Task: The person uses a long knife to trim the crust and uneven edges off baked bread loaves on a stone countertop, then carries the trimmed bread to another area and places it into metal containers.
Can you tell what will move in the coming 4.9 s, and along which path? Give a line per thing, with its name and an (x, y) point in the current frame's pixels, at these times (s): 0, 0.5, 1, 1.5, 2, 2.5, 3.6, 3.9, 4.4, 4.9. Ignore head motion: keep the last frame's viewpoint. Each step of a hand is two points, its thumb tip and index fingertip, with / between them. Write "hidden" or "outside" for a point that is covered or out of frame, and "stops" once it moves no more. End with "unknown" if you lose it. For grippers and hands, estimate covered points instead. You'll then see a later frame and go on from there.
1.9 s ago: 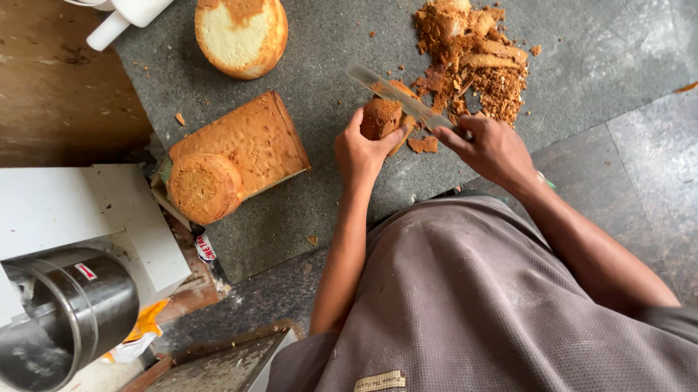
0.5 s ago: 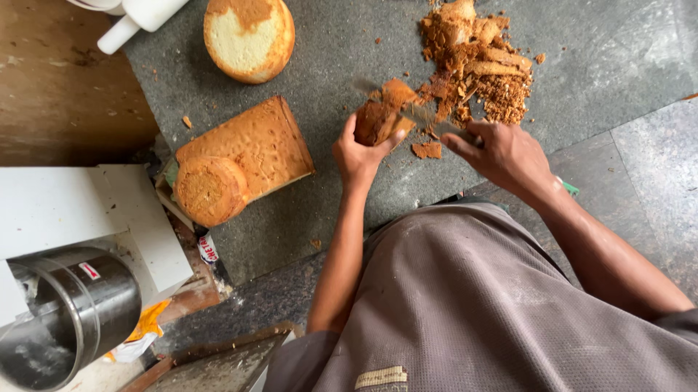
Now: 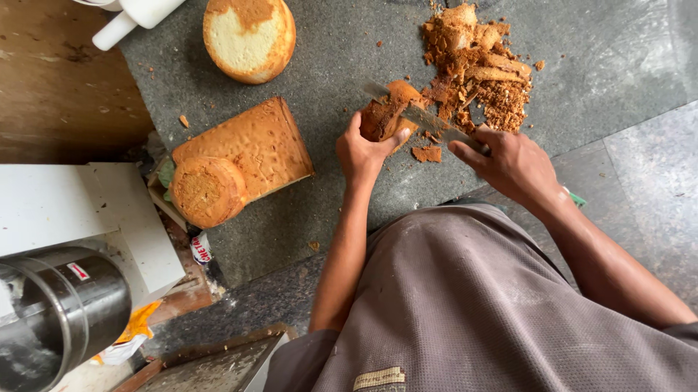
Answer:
small round brown cake: (390, 114) (398, 110) (407, 114) (399, 119) (399, 114) (412, 109) (395, 124) (391, 126) (373, 147) (364, 151)
long serrated knife: (434, 124) (434, 128) (434, 112) (427, 126) (423, 120) (422, 120) (415, 126) (421, 140) (446, 114) (446, 113)
left hand: (409, 131)/(374, 113) (413, 131)/(381, 121) (424, 137)/(383, 114) (415, 143)/(377, 125) (416, 133)/(380, 124) (425, 131)/(393, 123) (409, 138)/(379, 132) (404, 142)/(376, 136) (391, 159)/(359, 133) (380, 169)/(340, 136)
right hand: (453, 147)/(470, 150) (457, 153)/(475, 149) (450, 135)/(469, 134) (439, 143)/(461, 147) (436, 139)/(456, 139) (436, 140)/(456, 140) (433, 147)/(450, 150) (441, 158)/(457, 175) (451, 148)/(452, 116) (454, 135)/(446, 134)

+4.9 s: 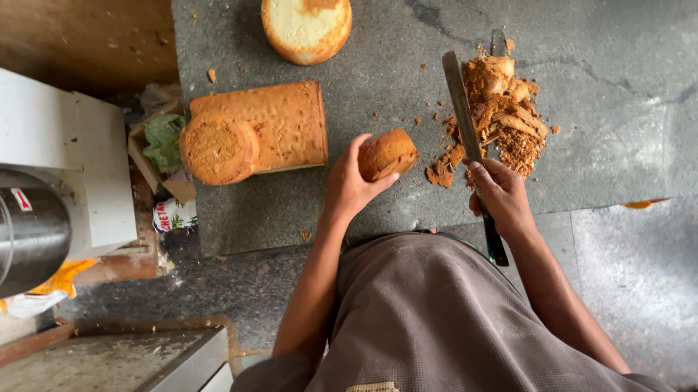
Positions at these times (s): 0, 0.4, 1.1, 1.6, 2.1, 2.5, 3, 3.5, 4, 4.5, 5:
small round brown cake: (387, 156) (362, 157) (386, 151) (390, 158) (385, 157) (392, 157) stops
long serrated knife: (471, 144) (434, 166) (454, 158) (448, 159) (446, 157) (446, 156) (445, 154) stops
left hand: (398, 176)/(368, 136) (343, 156)/(337, 141) (394, 169)/(360, 137) (407, 157)/(367, 124) (436, 170)/(446, 168) (416, 158)/(398, 124) (420, 173)/(410, 136) (415, 170)/(405, 137) (416, 167)/(404, 133) (423, 181)/(398, 132) (405, 189)/(384, 127)
right hand: (474, 165)/(464, 163) (449, 182)/(447, 175) (459, 176)/(465, 172) (456, 177)/(464, 175) stops

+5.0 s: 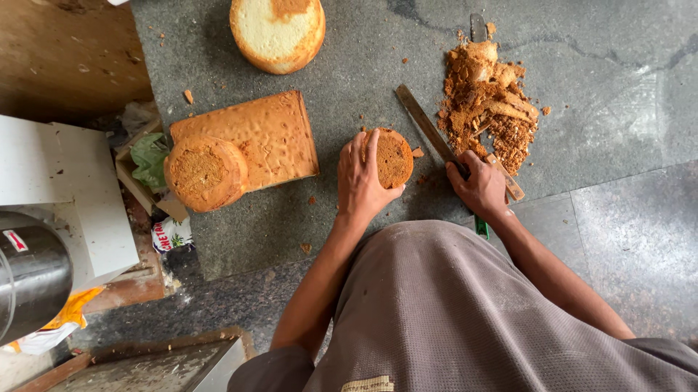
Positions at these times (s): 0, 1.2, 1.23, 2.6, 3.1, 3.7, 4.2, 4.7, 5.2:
small round brown cake: (385, 159) (346, 157) (344, 159) (401, 115) (368, 60) outside outside stops
long serrated knife: (437, 143) (394, 179) (397, 177) (430, 144) (465, 110) (493, 58) (451, 94) (447, 120) (435, 143)
round golden cake with rough top: (205, 172) (205, 172) (205, 172) (205, 172) (205, 172) (205, 172) (212, 175) (218, 162) (277, 165)
left hand: (401, 188)/(372, 129) (332, 191)/(327, 141) (328, 192)/(330, 146) (371, 113)/(400, 103) (369, 38)/(351, 43) (375, 20)/outside (239, 151)/(167, 143) (206, 161)/(199, 141) (224, 174)/(253, 133)
right hand: (448, 167)/(458, 165) (408, 192)/(415, 186) (411, 189)/(419, 183) (446, 167)/(446, 153) (473, 131)/(479, 120) (497, 81)/(497, 78) (460, 121)/(459, 116) (457, 147)/(458, 138) (445, 165)/(447, 150)

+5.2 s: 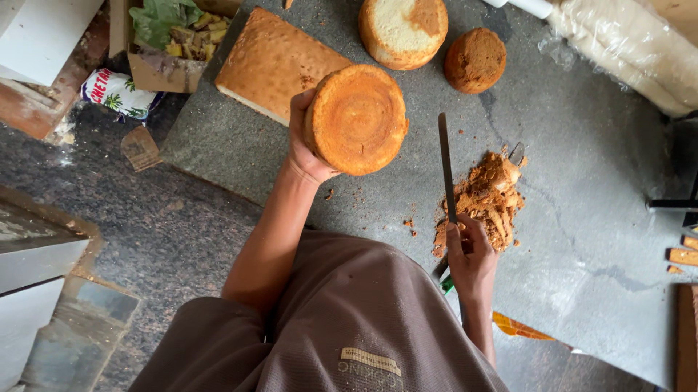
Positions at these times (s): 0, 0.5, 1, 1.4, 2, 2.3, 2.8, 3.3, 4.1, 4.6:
long serrated knife: (450, 207) (431, 200) (425, 198) (423, 190) (418, 189) (418, 189) hidden hidden hidden hidden
round golden cake with rough top: (357, 119) (347, 149) (305, 177) (286, 177) (244, 302) outside outside outside outside outside
left hand: (306, 87)/(357, 79) (315, 118)/(356, 119) (281, 162)/(319, 143) (283, 179)/(301, 133) (238, 317)/(179, 294) outside outside outside outside outside
right hand: (452, 227)/(459, 218) (433, 222)/(437, 215) (420, 209)/(424, 206) (414, 188)/(421, 182) (255, 277)/(240, 250) (205, 375)/(185, 339) outside outside outside outside

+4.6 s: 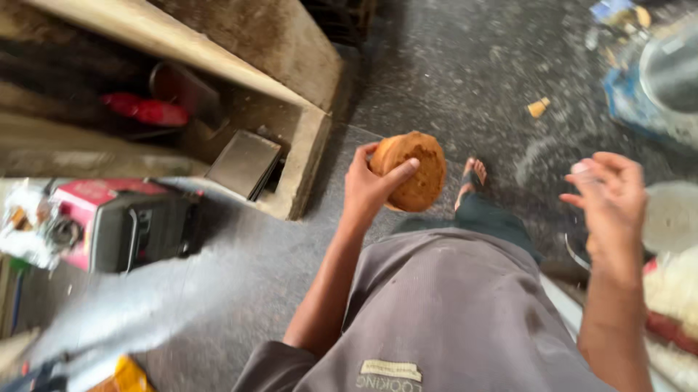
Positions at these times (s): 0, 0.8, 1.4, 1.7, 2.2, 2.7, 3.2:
round golden cake with rough top: (409, 171) outside outside outside outside outside outside
left hand: (416, 162)/(380, 145) outside outside outside outside outside outside
right hand: (579, 170)/(598, 155) outside outside outside outside outside outside

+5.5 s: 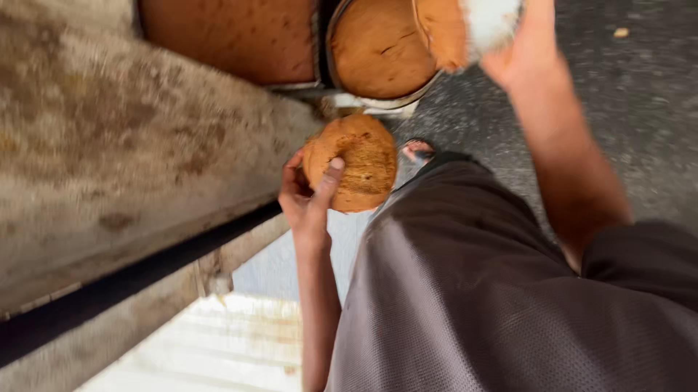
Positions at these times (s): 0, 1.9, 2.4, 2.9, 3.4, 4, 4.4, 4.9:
round golden cake with rough top: (350, 162) (370, 50) stops
rusty round tin with cake inside: (467, 24) outside stops
round grey metal cake tin: hidden hidden hidden (263, 127) (366, 153) (323, 156) (256, 15) (318, 57)
round cake with printed paper liner: hidden hidden hidden (291, 92) (357, 118) (420, 144) (499, 145) (642, 209)
left hand: (335, 166)/(311, 150) (328, 140)/(307, 117) (313, 137)/(298, 111) (250, 166)/(299, 103) (370, 189)/(331, 88) (327, 175)/(289, 90) (318, 35)/outside (481, 197)/(468, 156)

